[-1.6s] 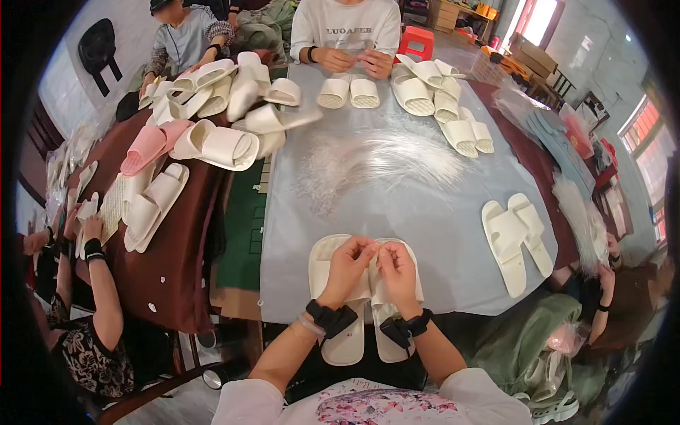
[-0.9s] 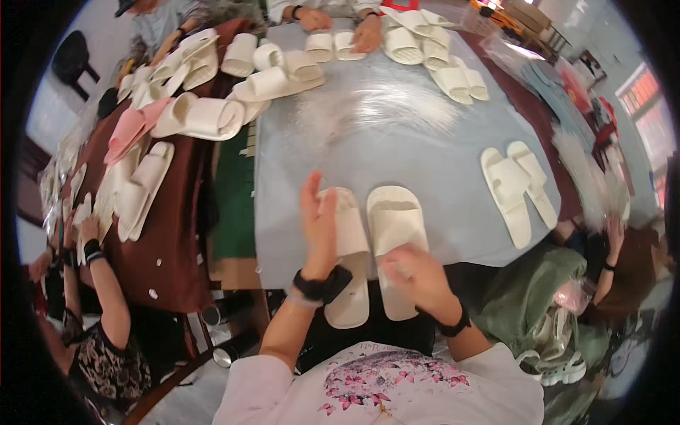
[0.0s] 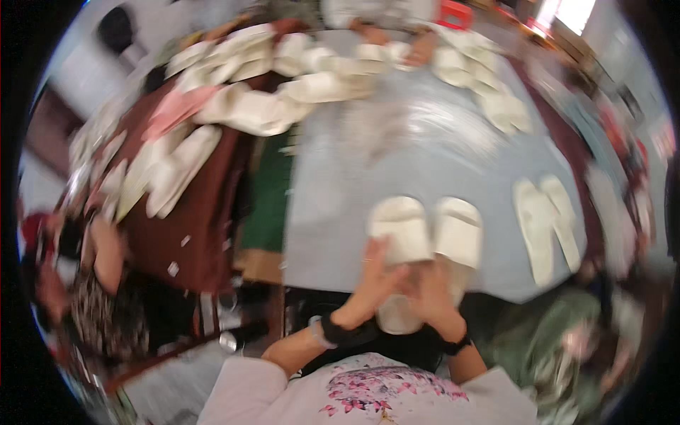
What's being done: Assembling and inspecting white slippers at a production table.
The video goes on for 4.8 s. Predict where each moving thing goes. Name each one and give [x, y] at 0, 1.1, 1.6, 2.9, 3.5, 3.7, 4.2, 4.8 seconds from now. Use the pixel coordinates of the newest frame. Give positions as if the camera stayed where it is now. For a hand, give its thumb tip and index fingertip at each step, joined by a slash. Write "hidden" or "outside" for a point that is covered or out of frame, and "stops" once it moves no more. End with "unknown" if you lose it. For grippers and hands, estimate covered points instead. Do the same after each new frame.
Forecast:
white slipper (left foot): [401, 260] [541, 233] stops
white slipper (right foot): [455, 255] [562, 222] stops
white slipper (left foot): [178, 170] [207, 154] [443, 273] [362, 242] stops
white slipper (right foot): [188, 172] [218, 164] [456, 288] [413, 248] stops
left hand: [400, 270]/[383, 240] [194, 195]/[169, 191] [391, 274]/[379, 234] [370, 265]/[364, 230] [272, 186]/[249, 180] [273, 190]/[251, 182] [262, 186]/[247, 184] [258, 193]/[251, 191]
right hand: [403, 288]/[411, 269] [446, 283]/[456, 250] [457, 302]/[501, 254] [437, 237]/[438, 209] [486, 194]/[493, 182] [486, 194]/[493, 182] [486, 192]/[492, 180] [485, 190]/[490, 189]

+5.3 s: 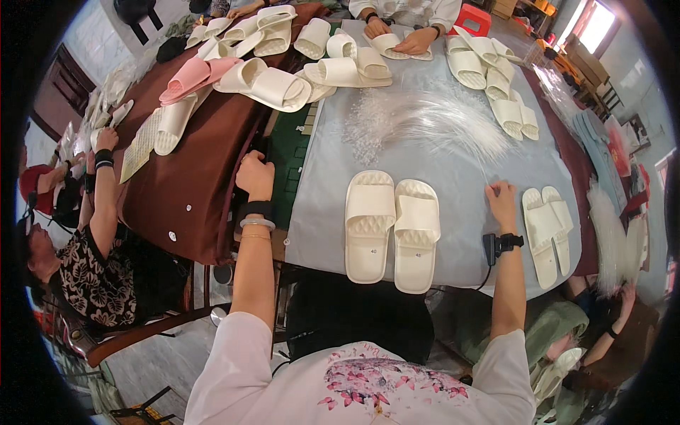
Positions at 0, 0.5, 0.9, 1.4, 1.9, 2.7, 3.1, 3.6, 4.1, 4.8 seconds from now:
white slipper (left foot): [369, 225] [369, 225] [369, 225] [369, 225] [369, 225] [369, 225] [369, 225] [369, 225] [369, 225] [353, 239]
thin clear plastic tie: [490, 175] [496, 196] [517, 273] [454, 285] [459, 279] [468, 270] [450, 264] [380, 282] [377, 217] [373, 227]
left hand: [265, 165]/[260, 157] [322, 178]/[314, 160] [410, 230]/[414, 202] [404, 215]/[412, 186] [394, 152]/[396, 135] [429, 264]/[437, 261] [355, 252]/[364, 268] [286, 233]/[285, 249] [357, 248]/[363, 240] [369, 245]/[370, 242]
right hand: [488, 188]/[494, 187] [490, 209]/[493, 206] [531, 276]/[527, 267] [475, 284]/[472, 283] [519, 354]/[508, 349] [510, 240]/[504, 243] [525, 252]/[517, 253] [493, 263]/[485, 255] [404, 192]/[396, 193] [380, 213]/[376, 216]

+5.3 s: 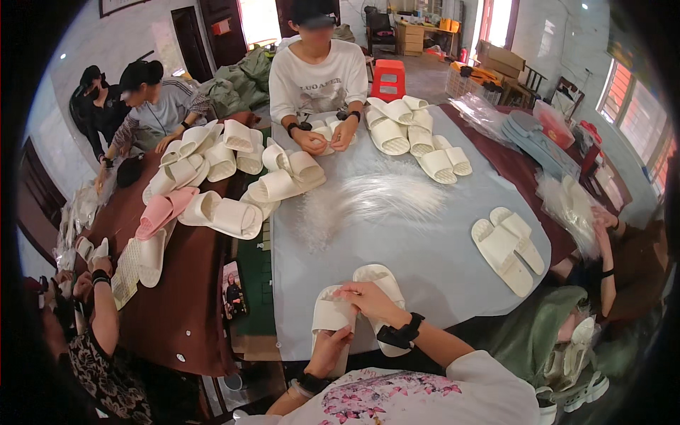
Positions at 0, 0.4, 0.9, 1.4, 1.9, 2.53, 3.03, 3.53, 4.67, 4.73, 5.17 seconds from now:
thin clear plastic tie: [342, 312] [344, 316] [369, 298] [371, 313] [370, 309] [370, 307] [364, 299] [358, 279] [356, 272] stops
left hand: [347, 326]/[349, 322] [340, 337]/[335, 332] [354, 279]/[354, 278] [377, 305]/[374, 297] [375, 296]/[374, 293] [372, 289]/[373, 289] [356, 275]/[357, 271] [356, 277]/[357, 272] [341, 272]/[349, 273] stops
right hand: [344, 293]/[336, 294] [372, 299]/[362, 297] [388, 321]/[379, 318] [376, 319]/[373, 317] [380, 308]/[378, 302] [377, 312]/[373, 304] [385, 312]/[379, 313] [364, 283]/[360, 276] [367, 273]/[364, 272] [366, 271]/[363, 270] [360, 278]/[358, 276]

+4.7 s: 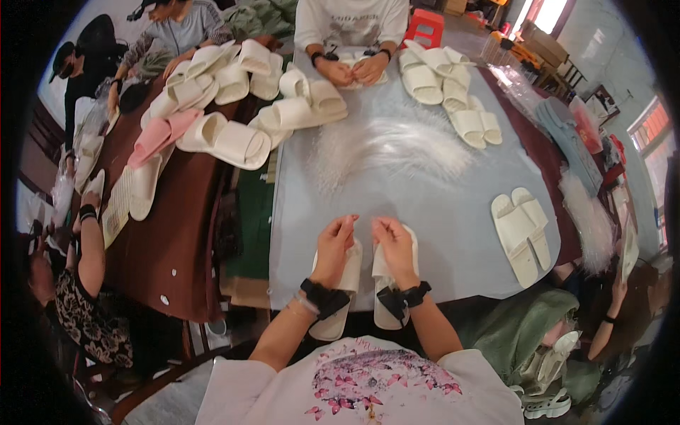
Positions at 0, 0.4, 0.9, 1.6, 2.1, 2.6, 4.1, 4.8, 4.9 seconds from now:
white slipper (left foot): [335, 287] [335, 287] [335, 287] [335, 287] [335, 287] [335, 287] [335, 287] [336, 278] [351, 273]
left hand: [348, 218]/[357, 220] [350, 220]/[359, 222] [358, 225]/[361, 224] [359, 226]/[361, 224] [359, 227]/[359, 225] [361, 230]/[363, 228] [357, 227]/[358, 220] [331, 285]/[322, 266] [337, 283]/[331, 263]
right hand: [376, 224]/[373, 222] [368, 231]/[367, 228] [368, 231]/[367, 228] [368, 232]/[366, 229] [367, 233]/[367, 231] [368, 233]/[366, 231] [383, 227]/[382, 218] [363, 303]/[364, 273] [371, 287]/[380, 258]

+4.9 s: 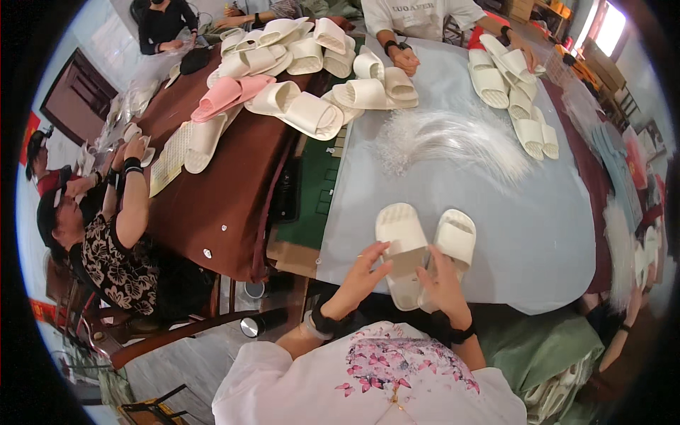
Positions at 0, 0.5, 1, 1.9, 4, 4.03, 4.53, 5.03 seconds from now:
white slipper (left foot): [404, 255] [526, 243] [550, 242] stops
white slipper (right foot): [449, 256] [556, 269] [563, 275] stops
white slipper (left foot): [292, 107] [292, 107] [307, 117] [461, 263] [405, 237] stops
white slipper (right foot): [309, 116] [309, 116] [324, 126] [475, 269] [444, 246] stops
left hand: [387, 263]/[384, 243] [337, 147]/[334, 147] [335, 136]/[336, 133] [387, 273]/[393, 275] [397, 281]/[389, 230] [398, 281]/[390, 231] unknown
right hand: [419, 273]/[432, 246] [552, 248]/[567, 250] [498, 269]/[505, 259] [490, 263]/[502, 248] [491, 219]/[493, 200] [492, 217]/[494, 199] [486, 220]/[491, 207] [488, 215]/[485, 223]

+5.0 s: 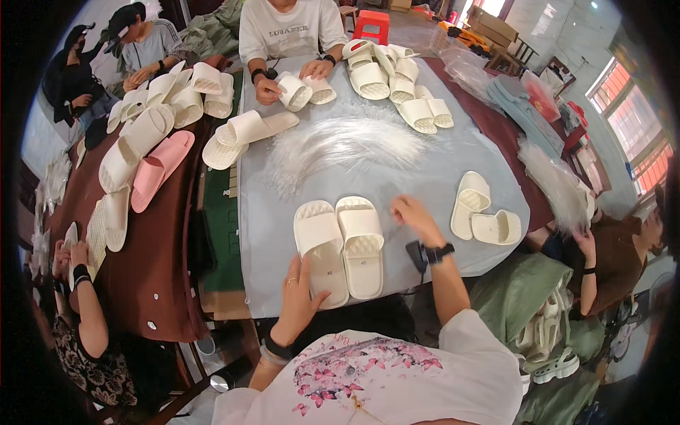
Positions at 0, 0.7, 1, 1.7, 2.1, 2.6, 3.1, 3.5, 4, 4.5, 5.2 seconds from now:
thin clear plastic tie: [391, 205] [319, 284] [258, 250] [363, 239] [324, 227] [325, 228] [325, 228] [326, 226] [339, 218] [366, 218] [358, 232]
left hand: [329, 294]/[305, 257] [271, 235]/[283, 230] [236, 252]/[242, 239] [320, 266]/[331, 264] [327, 247]/[331, 243] [329, 246]/[332, 239] [329, 243]/[331, 236] [330, 238]/[331, 235] [325, 251]/[323, 245] [338, 213]/[345, 212] [360, 220]/[356, 214]
right hand: [393, 203]/[393, 211] [371, 333]/[373, 332] [409, 285]/[407, 289] [416, 207]/[408, 210] [327, 206]/[326, 205] [321, 219]/[316, 216] [317, 219]/[317, 213] [319, 217]/[316, 214] [361, 187]/[357, 180] [385, 227]/[371, 221] [356, 243]/[352, 248]

